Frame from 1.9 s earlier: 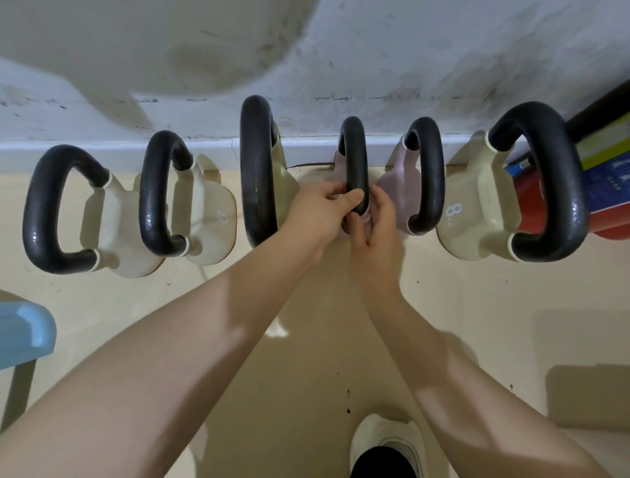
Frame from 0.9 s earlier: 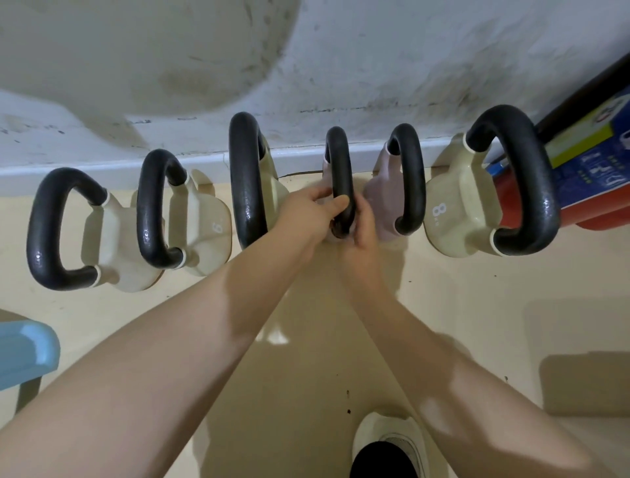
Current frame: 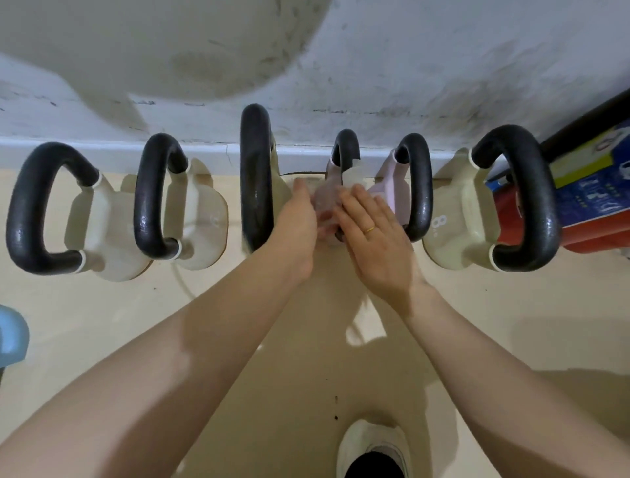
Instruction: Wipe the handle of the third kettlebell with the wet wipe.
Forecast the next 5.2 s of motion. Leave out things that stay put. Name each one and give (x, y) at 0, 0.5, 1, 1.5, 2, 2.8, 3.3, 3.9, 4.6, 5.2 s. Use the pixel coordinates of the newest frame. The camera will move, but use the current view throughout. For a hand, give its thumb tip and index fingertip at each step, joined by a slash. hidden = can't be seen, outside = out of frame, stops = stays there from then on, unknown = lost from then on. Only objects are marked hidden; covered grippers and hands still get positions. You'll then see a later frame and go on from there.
white wet wipe: (354, 177) (362, 209) (355, 204) (347, 199) (344, 155) (344, 167) (351, 161) (334, 192) (347, 192) (361, 162)
small pink kettlebell with black handle: (341, 185) (341, 185) (341, 185) (341, 185) (341, 185) (341, 185) (345, 186) (338, 226) (344, 236) (343, 215)
left hand: (308, 180)/(330, 195) (300, 190)/(325, 200) (291, 187)/(322, 194) (315, 175)/(362, 193) (311, 170)/(351, 180) (317, 182)/(350, 187) (365, 179)/(368, 177) (352, 251)/(349, 216) (351, 289)/(356, 247) (360, 234)/(364, 208)
right hand: (352, 225)/(338, 201) (353, 242)/(337, 234) (348, 217)/(339, 205) (328, 221)/(345, 180) (355, 159)/(345, 183) (325, 175)/(339, 168) (349, 169)/(336, 132) (331, 193)/(340, 202) (354, 184)/(333, 184) (363, 162)/(360, 150)

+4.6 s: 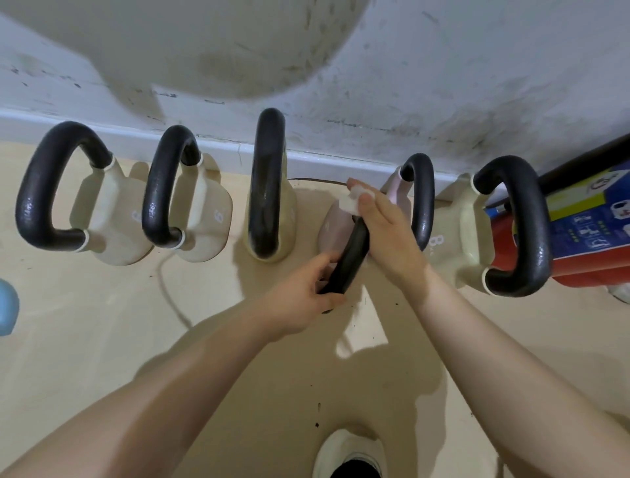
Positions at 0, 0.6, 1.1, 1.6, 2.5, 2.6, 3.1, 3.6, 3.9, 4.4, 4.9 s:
white wet wipe: (352, 201) (368, 174) (361, 165) (361, 190) (362, 234) (352, 239) (359, 213) (366, 185) (333, 190) (366, 135) (397, 195)
small pink kettlebell with black handle: (345, 242) (346, 222) (350, 197) stops
left hand: (346, 295)/(355, 255) (360, 243)/(366, 218) (362, 197)/(371, 191) (325, 170)/(349, 181) (321, 203)/(358, 211) (321, 204)/(363, 209) (321, 207)/(358, 207) (298, 194)/(339, 208) (300, 194)/(343, 206) (322, 184)/(354, 194) (400, 194)/(413, 218)
right hand: (360, 193)/(339, 191) (371, 174)/(369, 162) (363, 164)/(370, 147) (332, 231)/(320, 222) (371, 229)/(359, 238) (366, 217)/(349, 227) (344, 246)/(353, 229) (330, 223)/(351, 185) (330, 224)/(333, 197) (374, 136)/(355, 155) (388, 198)/(424, 154)

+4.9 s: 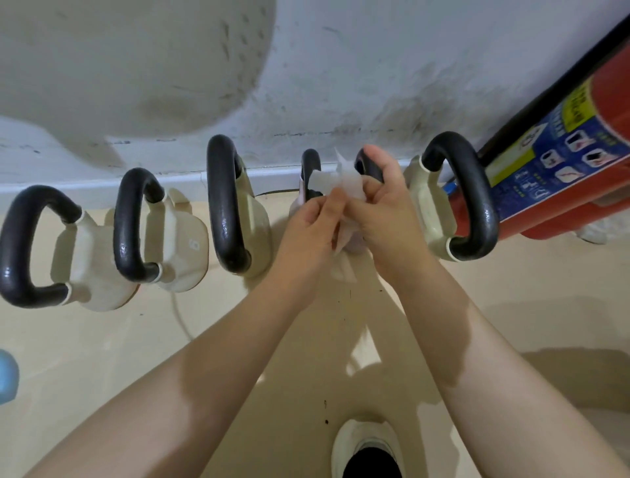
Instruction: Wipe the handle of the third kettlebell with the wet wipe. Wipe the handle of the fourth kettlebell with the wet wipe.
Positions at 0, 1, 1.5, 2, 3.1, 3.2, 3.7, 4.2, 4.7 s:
white wet wipe: (341, 189) (424, 210) (372, 204) (370, 235) (366, 169) (364, 173) (371, 181) (359, 184) (353, 169)
small pink kettlebell with black handle: (366, 182) (366, 182) (366, 182) (366, 182) (366, 182) (366, 182) (375, 202) (366, 219) (356, 226)
left hand: (341, 187)/(359, 206) (377, 200)/(382, 198) (359, 183)/(372, 203) (343, 170)/(368, 189) (363, 209)/(370, 203) (367, 210)/(369, 204) (396, 206)/(388, 210) (383, 252)/(374, 252) (370, 259)/(361, 251)
right hand: (333, 194)/(357, 148) (431, 215)/(428, 210) (380, 202)/(371, 196) (365, 235)/(376, 230) (353, 157)/(357, 174) (356, 158)/(356, 175) (361, 171)/(363, 188) (366, 185)/(368, 193) (368, 163)/(364, 186)

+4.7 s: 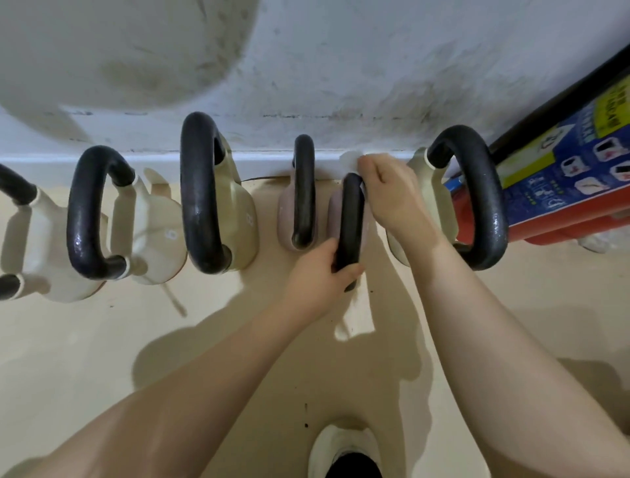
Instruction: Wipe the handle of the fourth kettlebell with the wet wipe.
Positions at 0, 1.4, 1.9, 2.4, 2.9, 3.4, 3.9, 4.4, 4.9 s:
white wet wipe: (350, 163) (369, 191) (373, 229) (393, 261) (504, 297) (516, 247) (492, 242) (485, 235) (483, 240)
small pink kettlebell with black handle: (349, 225) (360, 187) stops
left hand: (362, 264)/(353, 254) (358, 236)/(376, 212) (320, 259)/(341, 251) (381, 267)/(376, 281) (438, 250)/(456, 264) (472, 205)/(473, 207) (492, 203)/(490, 212) (495, 199)/(473, 200) (499, 199)/(485, 198)
right hand: (367, 157)/(361, 183) (358, 204)/(352, 178) (381, 244)/(376, 205) (434, 224)/(390, 228) (548, 288)/(546, 295) (525, 247)/(512, 247) (514, 230)/(536, 211) (463, 237)/(481, 234) (454, 237)/(467, 226)

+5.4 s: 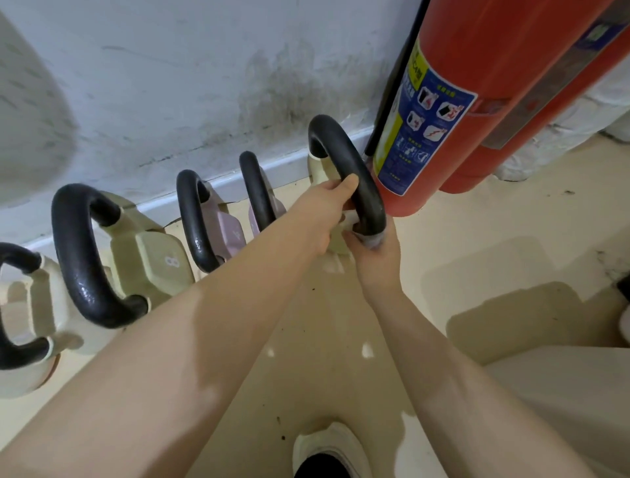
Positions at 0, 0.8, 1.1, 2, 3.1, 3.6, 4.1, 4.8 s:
white wet wipe: (366, 235) (352, 171) (351, 186) (347, 161) hidden hidden (317, 158) (328, 155)
large cream kettlebell with black handle: (343, 183) (343, 183) (343, 183) (345, 183) (341, 201) (350, 195) (348, 191) (344, 186)
left hand: (358, 177)/(358, 184) (318, 169)/(328, 179) (317, 188)/(328, 187) (357, 168)/(361, 163) (346, 206)/(354, 194) (359, 184)/(363, 180) (355, 182)/(351, 174) (322, 214)/(336, 200)
right hand: (345, 235)/(358, 211) (336, 175)/(347, 172) (322, 164)/(334, 179) (319, 119)/(307, 116) (286, 132)/(312, 167) (326, 128)/(322, 157) (309, 147)/(302, 175) (343, 186)/(302, 153)

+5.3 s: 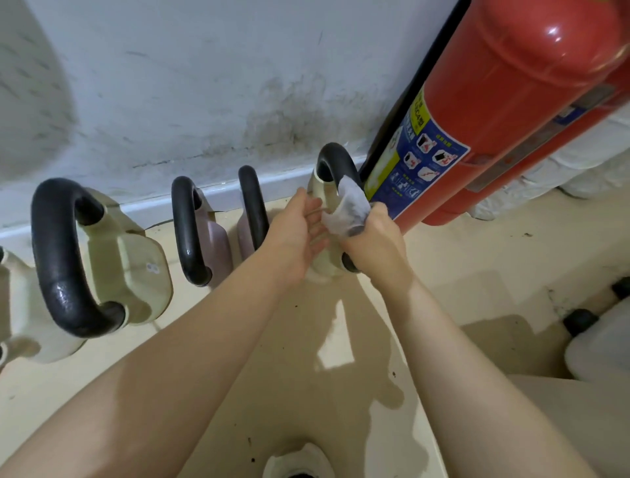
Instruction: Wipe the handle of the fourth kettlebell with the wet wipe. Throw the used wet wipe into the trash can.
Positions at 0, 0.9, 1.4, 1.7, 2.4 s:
white wet wipe: (348, 209) (357, 213) (219, 240) (159, 352) hidden
left hand: (305, 190)/(329, 203) (356, 177)/(351, 190) (223, 221)/(232, 222) (162, 362)/(173, 368) unknown
right hand: (341, 224)/(356, 214) (348, 227)/(348, 206) (247, 229)/(240, 204) (183, 347)/(209, 313) unknown

